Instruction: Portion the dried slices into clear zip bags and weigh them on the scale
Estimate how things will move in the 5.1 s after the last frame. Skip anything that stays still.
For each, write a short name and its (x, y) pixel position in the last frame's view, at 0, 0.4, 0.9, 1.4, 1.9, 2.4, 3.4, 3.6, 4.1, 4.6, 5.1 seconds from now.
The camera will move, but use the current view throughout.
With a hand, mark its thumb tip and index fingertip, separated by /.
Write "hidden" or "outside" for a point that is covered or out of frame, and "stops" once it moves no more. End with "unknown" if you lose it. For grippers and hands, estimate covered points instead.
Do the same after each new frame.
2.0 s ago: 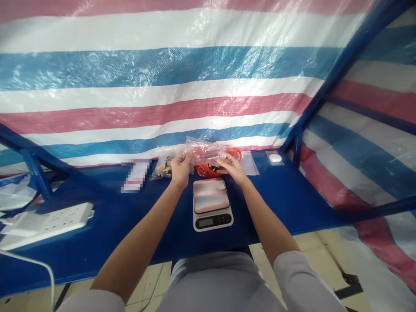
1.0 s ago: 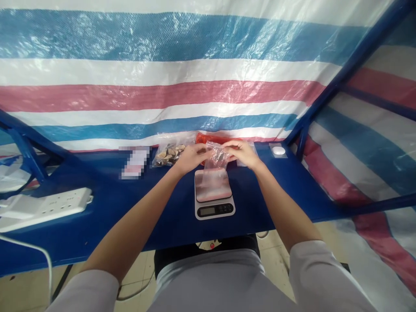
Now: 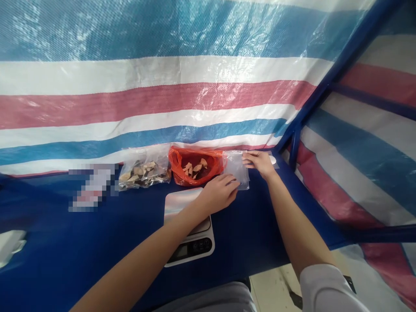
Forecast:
left hand: (236, 189)/(240, 186) (238, 193)/(240, 188) (237, 193)/(237, 185) (246, 192)/(242, 182) (242, 193)/(238, 180) (240, 190)/(235, 182) (160, 204)/(163, 190) (162, 205)/(164, 190) stops
right hand: (240, 154)/(243, 155) (244, 150)/(245, 151) (234, 154)/(235, 154) (235, 165)/(230, 160) (230, 167)/(225, 161) (232, 164)/(228, 158) (218, 195)/(217, 185) stops

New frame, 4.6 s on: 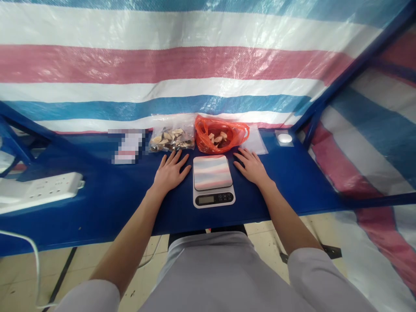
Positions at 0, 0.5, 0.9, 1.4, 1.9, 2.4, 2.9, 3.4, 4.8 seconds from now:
clear zip bag of dried slices: hidden hidden hidden (172, 133) (172, 133) (173, 131) (176, 130) (189, 135) (196, 159)
left hand: (188, 166)/(188, 155) (189, 166)/(188, 155) (189, 166)/(188, 155) (180, 155)/(181, 147) (179, 142)/(181, 131) (181, 139)/(186, 133) (171, 131)/(177, 125) (188, 144)/(183, 138) (201, 138)/(199, 149)
right hand: (235, 162)/(233, 154) (235, 162)/(234, 154) (235, 162)/(233, 154) (235, 163)/(233, 154) (234, 163)/(232, 155) (234, 162)/(232, 155) (237, 160)/(232, 155) (229, 150)/(223, 140) (204, 149)/(201, 146)

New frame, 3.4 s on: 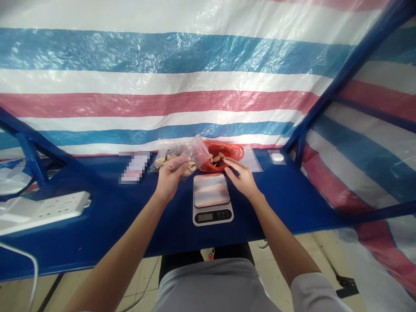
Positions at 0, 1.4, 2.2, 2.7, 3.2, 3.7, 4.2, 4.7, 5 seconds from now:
clear zip bag of dried slices: (192, 156) (197, 177) (202, 177) (205, 179) (205, 178) (204, 177) (201, 174) (198, 171) (196, 170)
left hand: (190, 164)/(186, 159) (201, 159)/(200, 168) (203, 167)/(203, 170) (206, 169)/(205, 171) (202, 171)/(200, 173) (203, 167)/(203, 171) (203, 164)/(201, 169) (193, 165)/(188, 169) (192, 165)/(187, 169)
right hand: (226, 168)/(221, 160) (204, 168)/(201, 165) (204, 172)/(202, 171) (208, 170)/(207, 172) (212, 167)/(210, 169) (207, 170)/(205, 170) (205, 164)/(204, 168) stops

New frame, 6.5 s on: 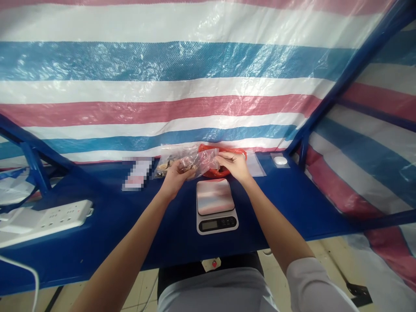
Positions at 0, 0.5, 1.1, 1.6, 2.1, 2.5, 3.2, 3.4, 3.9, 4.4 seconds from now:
clear zip bag of dried slices: (198, 162) (208, 151) (213, 147) stops
left hand: (199, 169)/(191, 160) (200, 152)/(195, 142) (203, 145)/(208, 136) (209, 147)/(215, 139) (212, 144)/(213, 140) (212, 142)/(213, 140) (217, 140)/(214, 140) (217, 139)/(214, 141) (215, 138)/(212, 142) (209, 141)/(208, 142)
right hand: (215, 158)/(213, 154) (225, 144)/(224, 147) (225, 146)/(224, 148) (226, 150)/(225, 152) (224, 154)/(225, 156) stops

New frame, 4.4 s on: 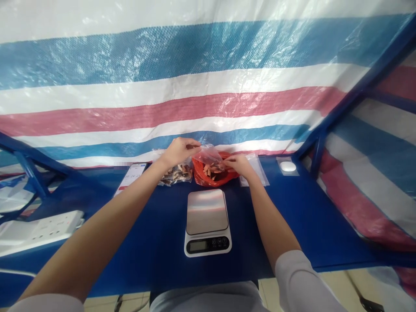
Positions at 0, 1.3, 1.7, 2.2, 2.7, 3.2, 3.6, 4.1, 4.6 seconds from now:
clear zip bag of dried slices: (209, 157) (208, 156) (207, 157) (207, 167) (213, 177) (233, 179) (254, 170) stops
left hand: (201, 149)/(201, 149) (204, 146)/(200, 148) (197, 145)/(195, 149) (192, 160)/(192, 162) (203, 177)/(205, 174) (219, 186)/(219, 184) (247, 194)/(251, 187) (258, 197)/(258, 187) (256, 193)/(256, 182)
right hand: (222, 162)/(222, 166) (222, 158)/(221, 162) (224, 160)/(223, 159) (224, 165)/(226, 167) (233, 171)/(234, 165) (245, 169)/(248, 166) (262, 155)/(264, 154) (256, 156)/(258, 156) (252, 157)/(251, 155)

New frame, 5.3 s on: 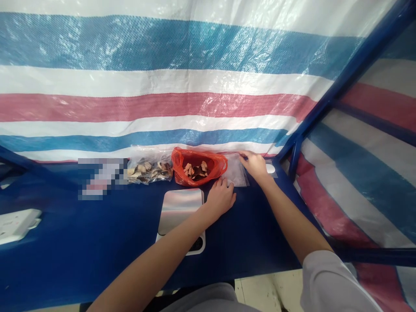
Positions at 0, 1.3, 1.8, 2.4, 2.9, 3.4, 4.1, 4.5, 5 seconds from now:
left hand: (234, 193)/(231, 186) (237, 193)/(236, 183) (216, 198)/(218, 188) (158, 199)/(160, 188) (163, 183)/(167, 171) (167, 179)/(173, 166) (161, 172)/(167, 168) (156, 169)/(159, 163) (148, 170)/(145, 162)
right hand: (240, 157)/(237, 152) (231, 169)/(228, 165) (229, 182)/(226, 176) (217, 193)/(216, 185) (216, 194)/(215, 185) stops

